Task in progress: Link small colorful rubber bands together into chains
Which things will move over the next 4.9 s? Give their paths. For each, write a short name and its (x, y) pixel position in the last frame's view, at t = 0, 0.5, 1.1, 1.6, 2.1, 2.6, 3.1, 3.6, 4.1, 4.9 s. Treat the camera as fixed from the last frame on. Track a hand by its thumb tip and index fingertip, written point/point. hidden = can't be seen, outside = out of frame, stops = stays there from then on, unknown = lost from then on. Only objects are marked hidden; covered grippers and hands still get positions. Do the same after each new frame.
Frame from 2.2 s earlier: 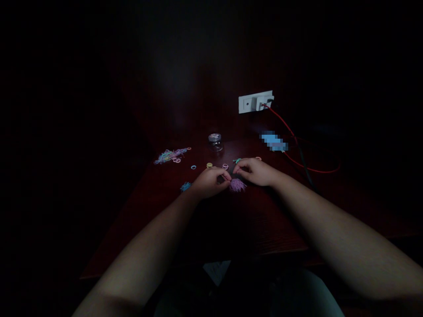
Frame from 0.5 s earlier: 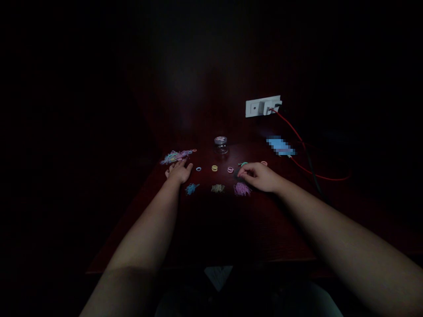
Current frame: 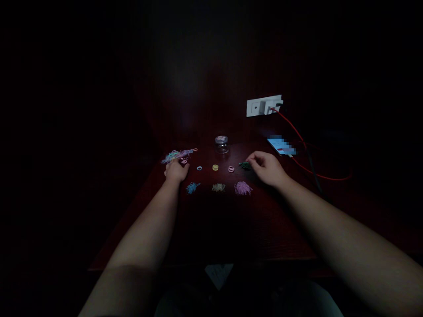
small purple rubber band: hidden hidden (229, 166) (236, 170) (235, 170) (236, 171) (236, 172) (236, 172) (235, 173) (238, 175)
right hand: (249, 162)/(247, 164) (249, 161)/(246, 163) (238, 172)/(236, 170) (239, 171)/(239, 174) (238, 172)/(238, 174) (238, 172)/(238, 174) (237, 177)/(236, 175) (237, 175)/(238, 177) (238, 177)/(237, 175) (242, 175)/(241, 177)

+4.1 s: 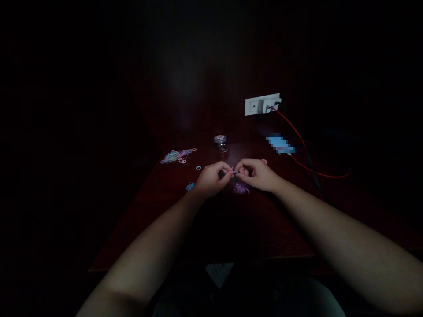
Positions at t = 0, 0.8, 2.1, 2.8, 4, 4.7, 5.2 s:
small purple rubber band: (234, 172) (237, 174) (236, 180) hidden hidden hidden hidden
left hand: (231, 173)/(232, 173) (234, 178)/(233, 178) (234, 181)/(235, 182) (215, 168)/(215, 168) (184, 163)/(181, 162) (189, 162)/(186, 158) (189, 163)/(186, 160)

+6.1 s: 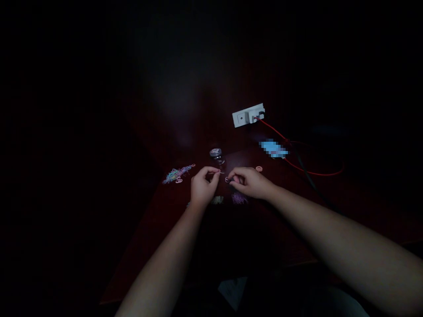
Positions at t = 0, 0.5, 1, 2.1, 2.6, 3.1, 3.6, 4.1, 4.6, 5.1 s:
small yellow-green rubber band: (222, 173) (229, 179) (230, 180) (230, 179) (230, 180) (231, 182) (221, 190) (216, 196) (227, 188) (226, 185)
left hand: (216, 172)/(217, 171) (226, 181)/(227, 179) (228, 183)/(227, 178) (228, 183)/(229, 183) (228, 184)/(228, 183) (227, 186)/(229, 187) (219, 189)/(222, 190) (213, 195)/(217, 196) (225, 188)/(225, 189) (223, 183)/(222, 185)

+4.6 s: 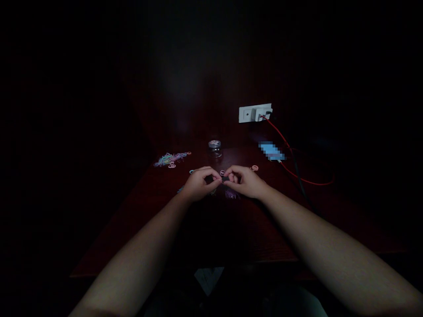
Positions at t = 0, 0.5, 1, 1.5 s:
small yellow-green rubber band: (222, 180) (222, 178) (205, 189) hidden
left hand: (221, 180)/(220, 182) (219, 175)/(218, 177) (201, 188)/(204, 189) (203, 186)/(207, 185)
right hand: (225, 183)/(225, 179) (226, 181)/(226, 182) (230, 175)/(231, 177) (230, 175)/(232, 176)

